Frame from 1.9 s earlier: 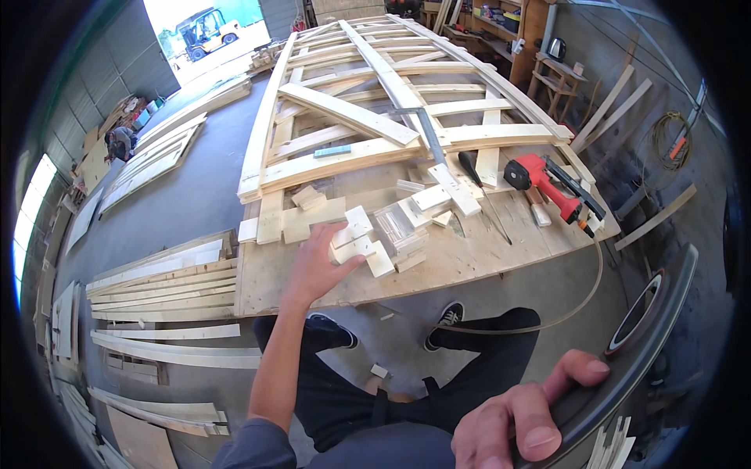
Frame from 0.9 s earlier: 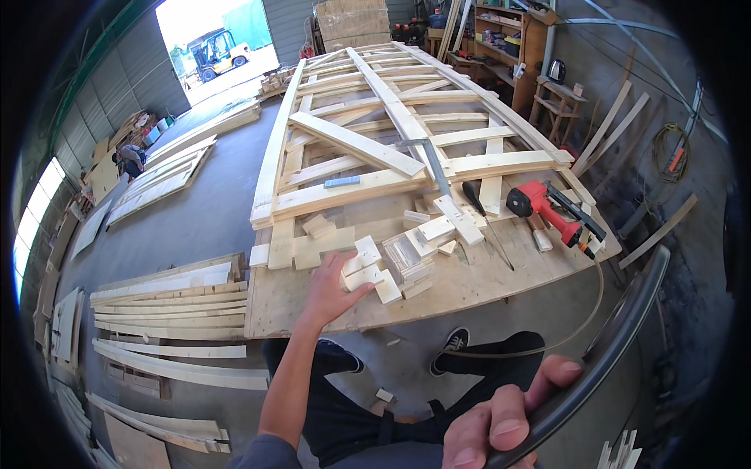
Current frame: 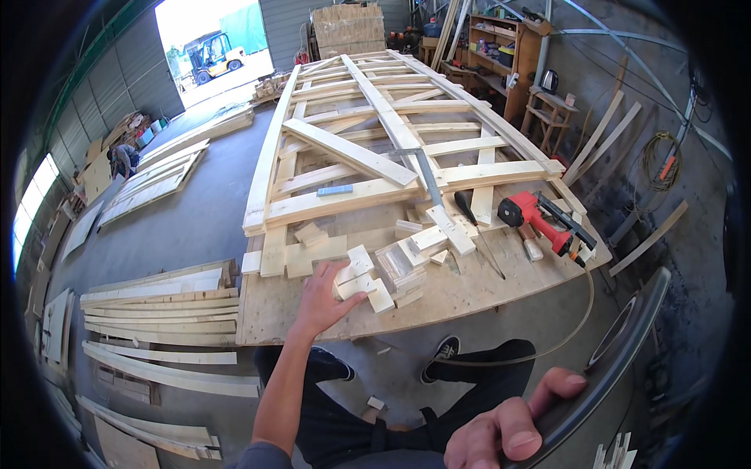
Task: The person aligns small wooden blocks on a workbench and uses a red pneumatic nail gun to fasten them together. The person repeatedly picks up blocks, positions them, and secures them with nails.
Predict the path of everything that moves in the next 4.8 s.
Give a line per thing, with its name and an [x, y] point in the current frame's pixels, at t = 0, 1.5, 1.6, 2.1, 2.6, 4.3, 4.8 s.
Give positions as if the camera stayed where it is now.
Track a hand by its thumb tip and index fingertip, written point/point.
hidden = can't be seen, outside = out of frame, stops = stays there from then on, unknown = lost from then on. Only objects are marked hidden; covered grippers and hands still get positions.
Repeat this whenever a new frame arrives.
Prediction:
left hand: [364, 295]/[347, 264] [339, 286]/[325, 258] [341, 284]/[328, 257] [330, 280]/[315, 252] [347, 296]/[333, 255] [288, 381]/[297, 381] [275, 366]/[291, 362]

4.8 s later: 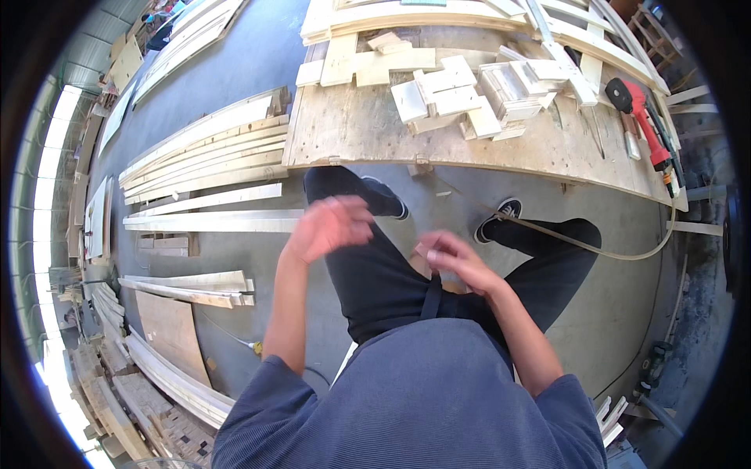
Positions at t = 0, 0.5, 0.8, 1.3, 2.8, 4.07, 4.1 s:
assembly of joined wooden blocks: [502, 89] [502, 89] [502, 89] [493, 89] [491, 84] [370, 1] outside
small wooden block: [631, 145] [631, 145] [631, 145] [631, 145] [548, 130] stops
left hand: [328, 195]/[348, 192] [322, 192]/[313, 177] [386, 150]/[359, 106] [397, 122]/[381, 76] [406, 132]/[388, 85] [327, 57]/[287, 41] [322, 47]/[279, 34]
right hand: [434, 256]/[421, 244] [477, 251]/[475, 239] [541, 199]/[541, 189] [645, 159]/[652, 152] [540, 144]/[557, 130] stops

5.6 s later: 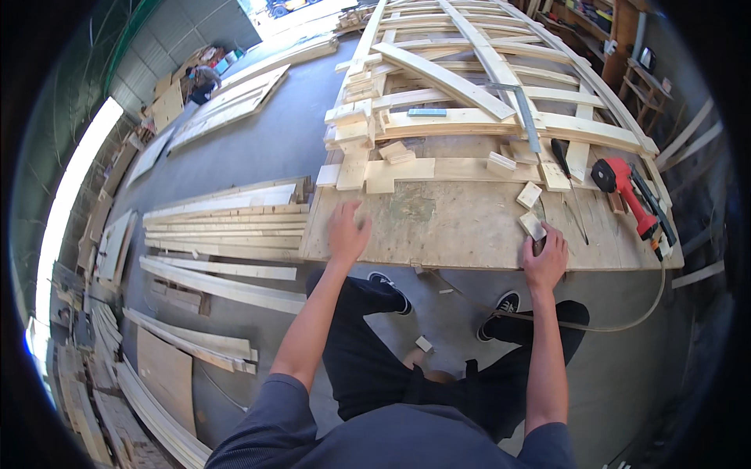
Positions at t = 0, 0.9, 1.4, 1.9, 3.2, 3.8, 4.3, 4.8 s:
small wooden block: [532, 225] [499, 219] [474, 231] [480, 233] stops
small wooden block: hidden [424, 205] [449, 230] stops
left hand: [369, 216]/[361, 204] [422, 217]/[417, 199] [443, 243]/[449, 220] [446, 243]/[448, 220] [452, 246]/[446, 219] [447, 246]/[443, 221] [449, 246]/[444, 220] [442, 244]/[444, 222]
right hand: [533, 240]/[546, 224] [499, 230]/[510, 215] [484, 245]/[482, 223] [483, 245]/[481, 225] [516, 215]/[525, 200] [507, 213]/[514, 203] [509, 217]/[513, 203] [485, 248]/[487, 226]

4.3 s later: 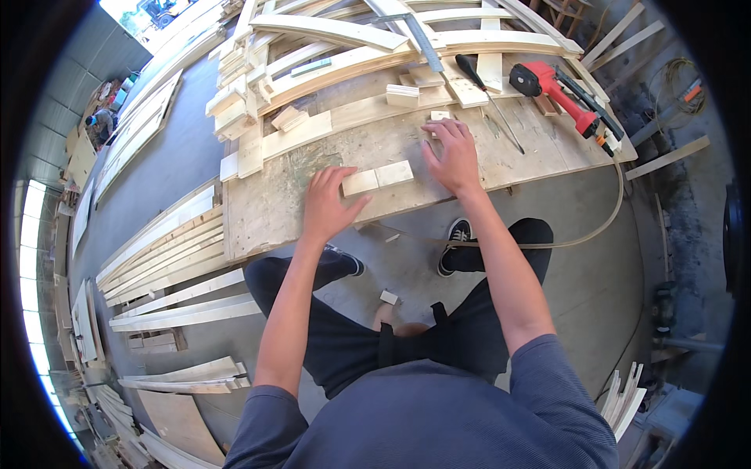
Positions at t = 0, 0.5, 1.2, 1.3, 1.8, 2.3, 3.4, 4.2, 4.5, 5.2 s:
small wooden block: [394, 174] [396, 176] [407, 199] [409, 202] [409, 203] [408, 206] [400, 191] [395, 170] [401, 179] [395, 171]
small wooden block: [359, 183] [363, 184] [374, 206] [375, 209] [376, 210] [375, 212] [393, 230] hidden hidden hidden
left hand: [368, 197]/[354, 172] [361, 197]/[355, 173] [372, 219]/[368, 201] [373, 223]/[368, 205] [373, 227]/[369, 208] [371, 230]/[369, 210] [375, 236]/[379, 220] [389, 294]/[385, 284] [396, 277]/[391, 270] [391, 264]/[386, 258]
right hand: [425, 147]/[425, 131] [407, 187]/[403, 163] [417, 212]/[407, 188] [418, 216]/[408, 191] [419, 216]/[409, 192] [419, 219]/[409, 198] [405, 207]/[394, 194] [417, 202]/[416, 171] [418, 217]/[415, 186] [412, 212]/[407, 184]

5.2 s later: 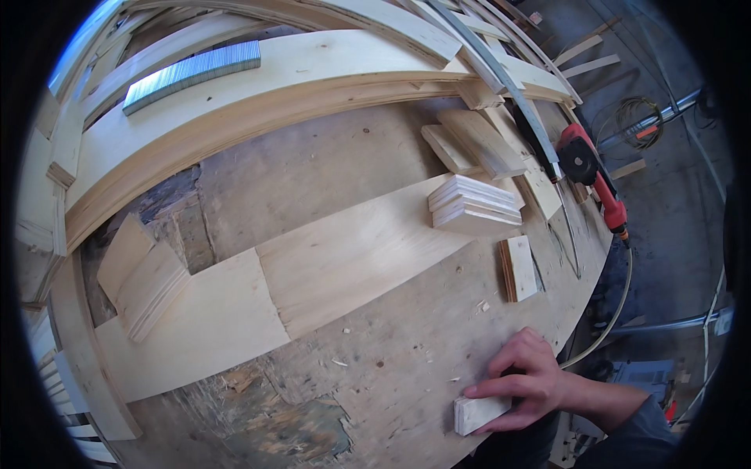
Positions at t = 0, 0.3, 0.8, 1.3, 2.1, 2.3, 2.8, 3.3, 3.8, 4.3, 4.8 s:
small wooden block: [481, 413] [491, 420] [525, 438] [539, 462] [539, 462] outside [504, 406] [504, 432] [504, 435] stops
small wooden block: hidden hidden outside [457, 464] [457, 464] [457, 464] [469, 433] [480, 455] [481, 466] stops
small wooden block: [364, 435] [364, 435] [364, 435] [364, 435] [364, 435] [306, 322] [353, 310] [332, 333] [293, 316] [287, 325] [293, 326]
left hand: [323, 354]/[312, 344] [329, 362]/[319, 351] [441, 468]/[448, 432] [326, 458]/[284, 441] [345, 453]/[314, 438] [381, 433]/[343, 401] [416, 413]/[402, 358] [418, 437]/[433, 392] [393, 434]/[374, 388] [388, 430]/[371, 386] [391, 429]/[380, 385]
right hand: [472, 425]/[465, 392] [468, 421]/[459, 387] [454, 403]/[454, 364] outside/[384, 464] [402, 456]/[389, 446] [464, 433]/[465, 420] [453, 362]/[460, 332] [446, 404]/[436, 347] [433, 414]/[422, 363] stops

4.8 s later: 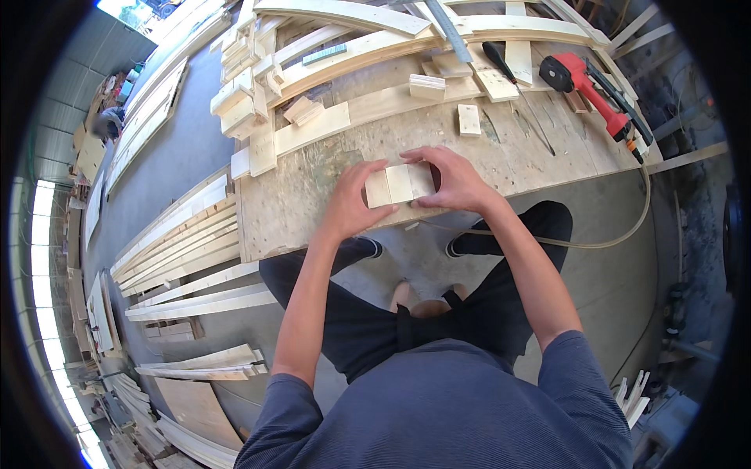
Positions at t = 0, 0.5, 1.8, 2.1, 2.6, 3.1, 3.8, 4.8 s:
red pneumatic nail gun: [590, 91] [590, 91] [601, 89] [591, 88] [597, 66] [581, 63] [421, 147] [416, 151]
small wooden block: [421, 179] [418, 179] [427, 177] [424, 177] [429, 165] [426, 160] [416, 167] [414, 171]
small wooden block: [399, 183] [396, 183] [405, 180] [404, 181] [410, 177] [413, 174] [405, 177] [405, 179]
left hand: [393, 207]/[386, 162] [396, 206]/[384, 163] [408, 210]/[394, 160] [413, 208]/[399, 169] [430, 198]/[412, 163] [438, 187]/[405, 153] [429, 193]/[401, 162] [429, 193]/[400, 163]
right hand: [420, 202]/[405, 157] [418, 202]/[407, 156] [565, 84]/[580, 66] [578, 95]/[593, 83] [598, 74]/[603, 72] [584, 78]/[599, 92] [461, 148]/[469, 152] [452, 149]/[459, 160]

